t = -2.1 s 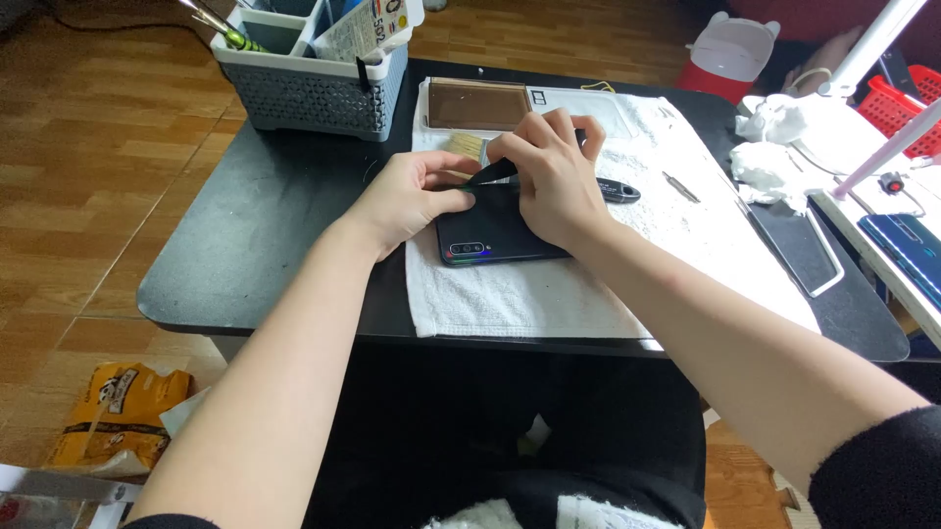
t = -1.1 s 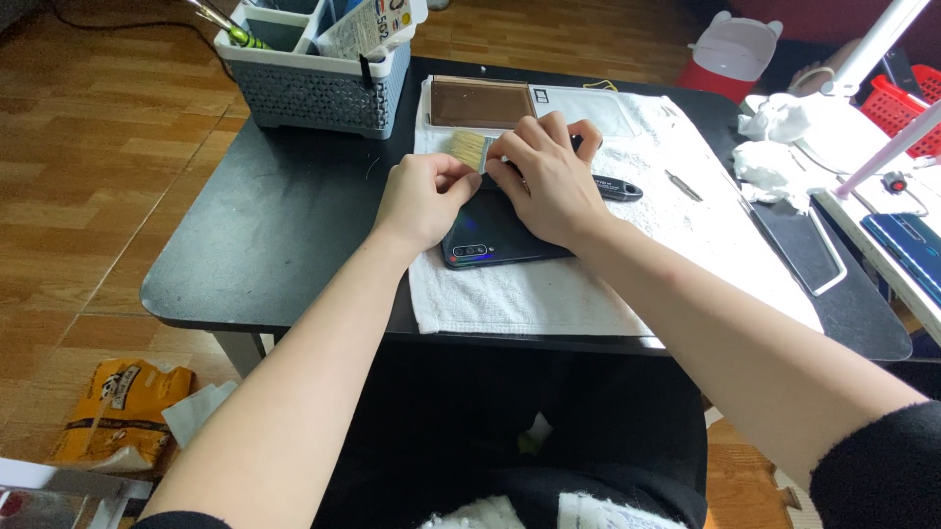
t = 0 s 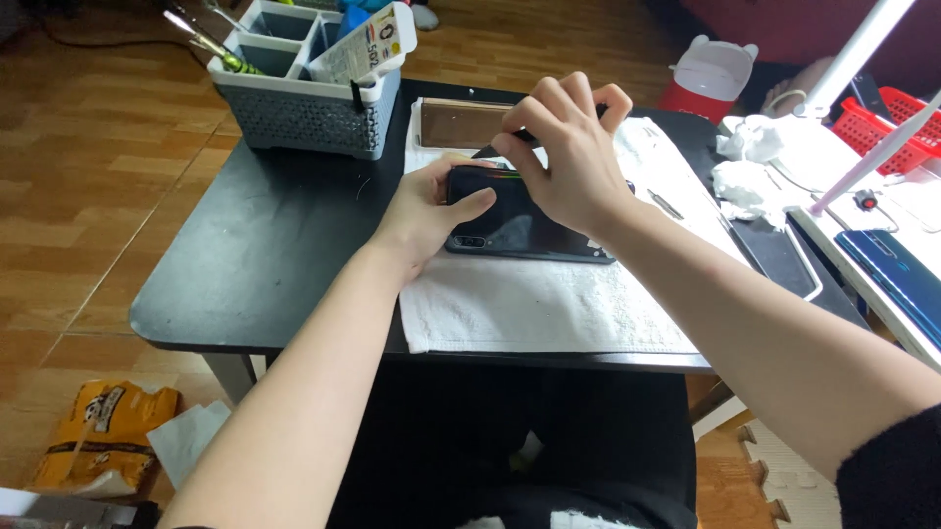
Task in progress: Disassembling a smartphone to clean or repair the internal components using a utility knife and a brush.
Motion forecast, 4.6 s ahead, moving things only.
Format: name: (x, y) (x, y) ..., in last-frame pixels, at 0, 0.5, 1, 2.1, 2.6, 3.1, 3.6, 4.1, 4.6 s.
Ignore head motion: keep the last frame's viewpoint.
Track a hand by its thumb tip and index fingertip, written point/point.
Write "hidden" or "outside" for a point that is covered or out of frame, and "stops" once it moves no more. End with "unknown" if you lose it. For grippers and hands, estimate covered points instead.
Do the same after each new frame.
black utility knife: (526, 138) (519, 146) (508, 146) (510, 150) (506, 149) (513, 153) (520, 152) (527, 153) (540, 154)
left hand: (496, 193)/(496, 170) (482, 180)/(487, 170) (478, 176)/(487, 163) stops
right hand: (500, 130)/(507, 138) (499, 136)/(501, 152) (477, 134)/(484, 146) (474, 141)/(485, 159) (475, 135)/(485, 154) (482, 137)/(491, 153) (490, 139)/(498, 153) (498, 139)/(506, 153) (508, 139)/(520, 158)

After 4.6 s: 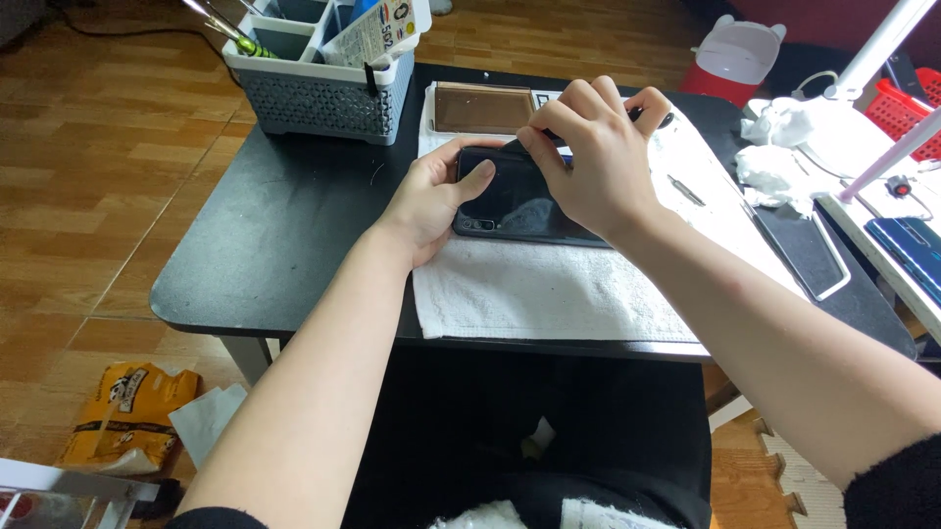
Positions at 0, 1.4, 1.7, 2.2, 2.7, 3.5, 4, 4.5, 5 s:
black utility knife: (559, 137) (585, 140) (595, 143) (612, 144) (630, 147) (642, 149) (648, 149) (656, 151) (664, 151)
right hand: (526, 121)/(537, 141) (558, 126)/(563, 142) (564, 129)/(572, 145) (578, 130)/(586, 146) (598, 132)/(603, 151) (611, 134)/(615, 156) (610, 140)/(621, 147) (619, 141)/(629, 148) (628, 141)/(640, 148)

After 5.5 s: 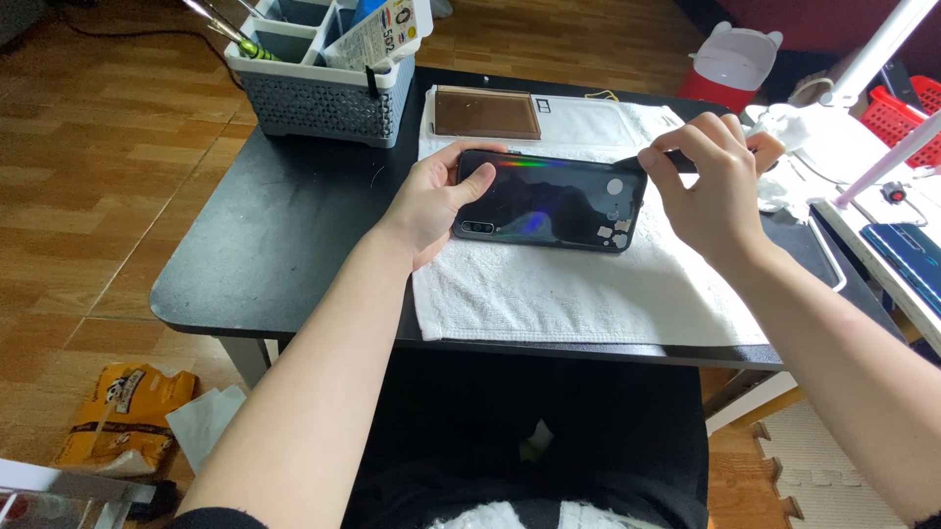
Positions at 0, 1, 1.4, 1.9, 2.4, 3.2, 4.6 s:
dark blue smartphone: (548, 200) (549, 200) (549, 200) (546, 213) (558, 223) (545, 226) (544, 227)
black utility knife: (681, 162) (690, 179) (696, 187) (685, 192) (671, 238) (676, 249) (681, 251)
left hand: (496, 170)/(507, 151) (496, 167)/(507, 150) (496, 162)/(507, 144) (493, 173)/(495, 163) (577, 218)/(540, 175) (625, 255)/(604, 195) (625, 255)/(605, 199)
right hand: (648, 144)/(653, 159) (663, 157)/(664, 166) (668, 161)/(670, 168) (686, 190)/(682, 162) (660, 206)/(654, 190) (644, 222)/(633, 202) (656, 216)/(641, 196)

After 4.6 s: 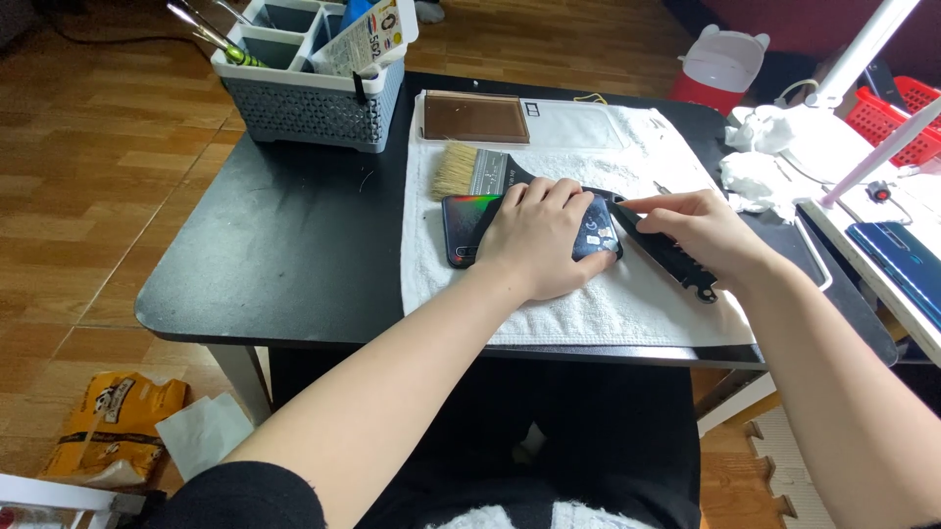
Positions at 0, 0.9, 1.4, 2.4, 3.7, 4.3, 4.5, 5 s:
right hand: (640, 218)/(627, 197) (632, 223)/(616, 195) (630, 219)/(613, 193) (638, 219)/(625, 196) (627, 225)/(606, 189) (634, 226)/(613, 190) stops

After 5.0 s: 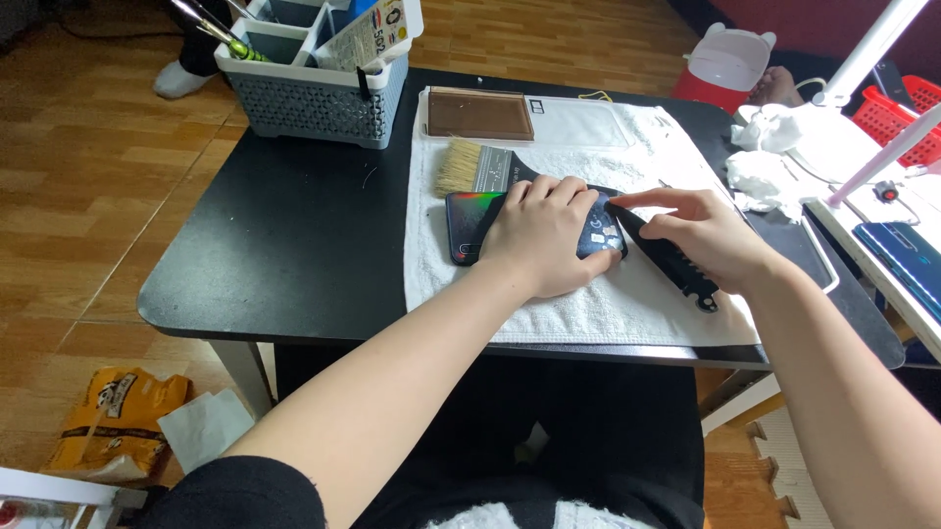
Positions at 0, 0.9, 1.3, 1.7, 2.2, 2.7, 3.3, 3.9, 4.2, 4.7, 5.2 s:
black utility knife: (668, 259) (674, 271) (667, 268) (668, 268) (674, 276) (675, 280) (682, 295) (688, 304) (691, 306) (707, 297) (709, 290)
right hand: (647, 226)/(618, 191) (650, 238)/(615, 218) (647, 234)/(613, 214) (647, 236)/(612, 214) (649, 238)/(617, 223) (651, 246)/(617, 225) (655, 259)/(618, 240) (660, 267)/(623, 250) (660, 268)/(624, 253) (682, 258)/(641, 243) (686, 252)/(648, 230)

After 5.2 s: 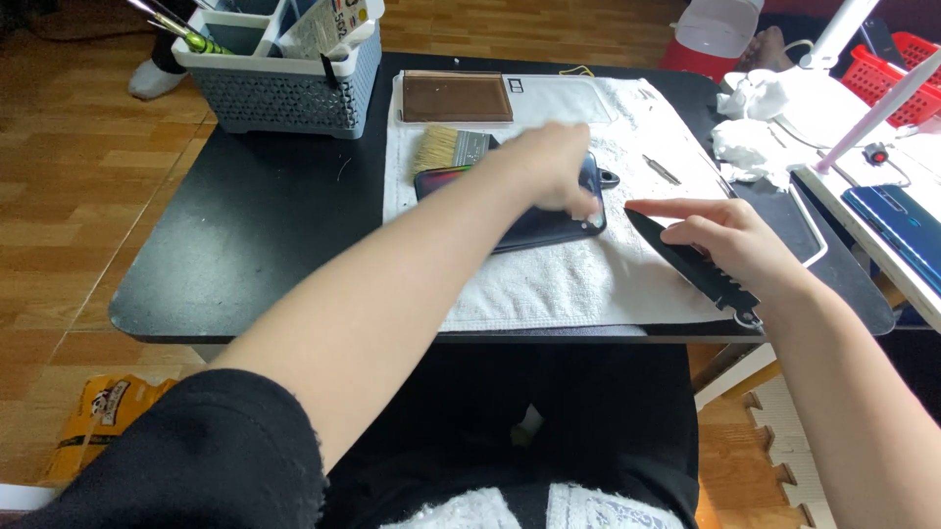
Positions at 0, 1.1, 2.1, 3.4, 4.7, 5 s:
dark blue smartphone: (512, 209) (471, 210) (470, 209) (471, 208) (469, 194) (469, 187)
black utility knife: (692, 264) (555, 186) (559, 203) (580, 250) (590, 282) (598, 282)
left hand: (592, 218)/(578, 161) (486, 137)/(460, 134) (483, 138)/(461, 133) (482, 139)/(459, 132) (462, 121)/(444, 123) (449, 114)/(436, 120)
right hand: (668, 228)/(630, 207) (534, 165)/(515, 141) (535, 179)/(519, 156) (546, 218)/(526, 201) (552, 247)/(522, 227) (559, 245)/(528, 225)

